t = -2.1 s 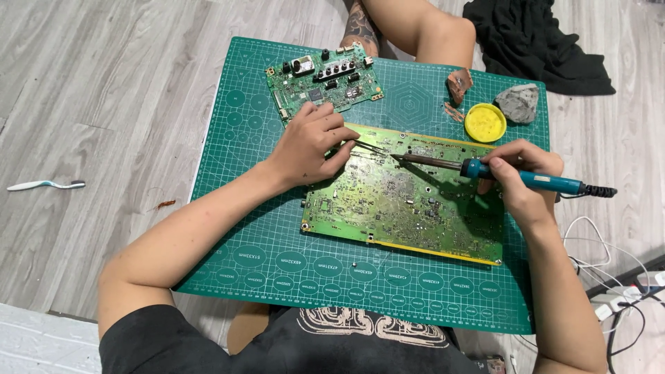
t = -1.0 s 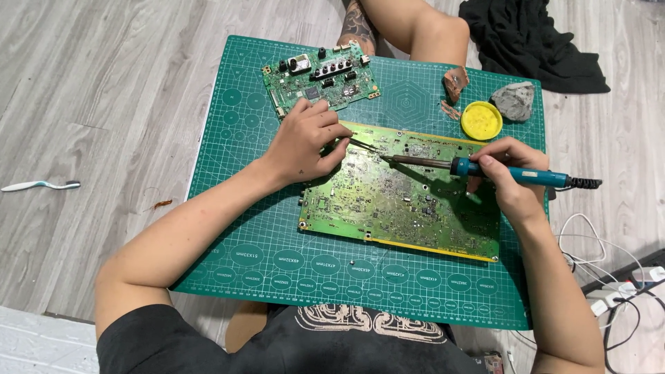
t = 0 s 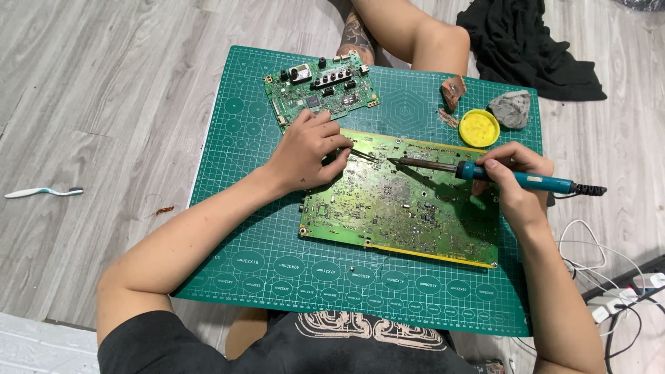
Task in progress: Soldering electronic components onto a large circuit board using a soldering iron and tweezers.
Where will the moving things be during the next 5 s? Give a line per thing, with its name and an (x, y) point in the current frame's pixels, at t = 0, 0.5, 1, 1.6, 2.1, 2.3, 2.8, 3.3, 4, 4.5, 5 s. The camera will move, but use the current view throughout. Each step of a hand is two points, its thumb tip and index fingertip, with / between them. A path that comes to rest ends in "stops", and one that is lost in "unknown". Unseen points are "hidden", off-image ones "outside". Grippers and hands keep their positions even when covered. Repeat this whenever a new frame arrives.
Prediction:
teal-handled soldering iron: (471, 171) (471, 171) (470, 165) (466, 178) (463, 184) (463, 183) (480, 177) (470, 174) (464, 177) stops
black tweezers: (356, 153) (356, 152) (357, 149) (356, 151) (357, 151) (356, 153) (358, 163) stops
left hand: (346, 148)/(348, 145) (346, 150)/(349, 144) (346, 148)/(352, 142) (346, 148)/(350, 143) (346, 148)/(350, 143) (348, 148)/(350, 144) (354, 158)/(350, 153) stops
right hand: (488, 163)/(482, 164) (487, 163)/(481, 163) (480, 159)/(484, 159) (473, 176)/(484, 177) (473, 176)/(465, 184) (474, 172)/(467, 191) (496, 159)/(478, 174) (484, 159)/(474, 175) (476, 160)/(467, 181) (470, 161)/(465, 193) (471, 159)/(470, 192)

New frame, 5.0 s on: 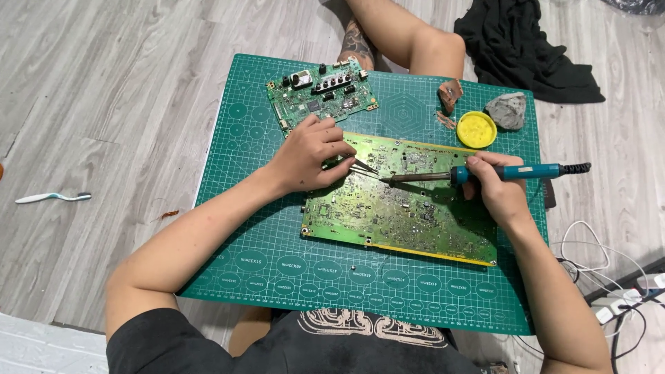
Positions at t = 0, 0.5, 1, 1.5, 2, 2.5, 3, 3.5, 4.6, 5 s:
right hand: (468, 158)/(467, 190) (468, 158)/(467, 189) (475, 158)/(475, 189) (475, 161)/(475, 191) (482, 161)/(474, 176) (475, 164)/(470, 179) (473, 162)/(473, 191) (479, 159)/(480, 187) stops

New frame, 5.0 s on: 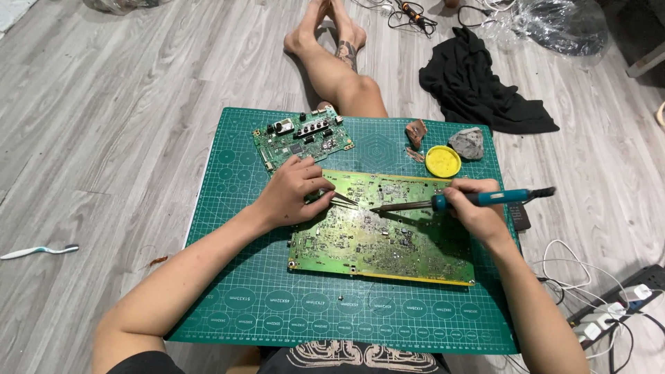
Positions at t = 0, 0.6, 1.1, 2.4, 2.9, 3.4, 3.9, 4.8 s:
teal-handled soldering iron: (442, 203) (470, 187) (487, 178) (482, 187) (484, 185) (475, 185) (462, 188) (469, 187)
right hand: (444, 189)/(450, 214) (478, 174)/(473, 190) (499, 157)/(496, 188) (491, 173)/(493, 194) (494, 169)/(494, 191) (481, 171)/(485, 192) (468, 171)/(478, 199) (475, 171)/(478, 193)

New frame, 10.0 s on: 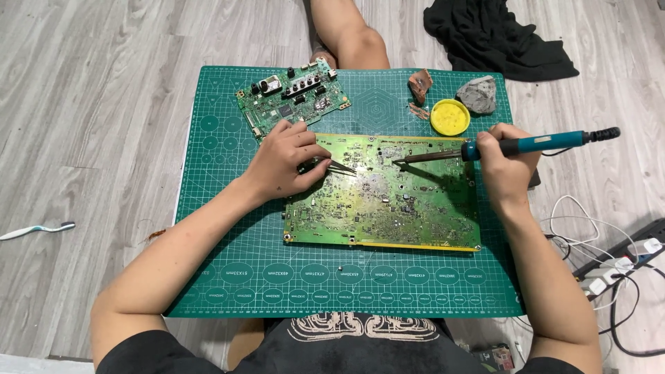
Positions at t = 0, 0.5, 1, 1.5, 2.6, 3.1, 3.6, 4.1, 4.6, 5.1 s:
right hand: (480, 130)/(488, 160) (490, 129)/(497, 159) (497, 130)/(494, 148) (488, 133)/(490, 156) (484, 135)/(481, 154) (484, 130)/(480, 150) stops

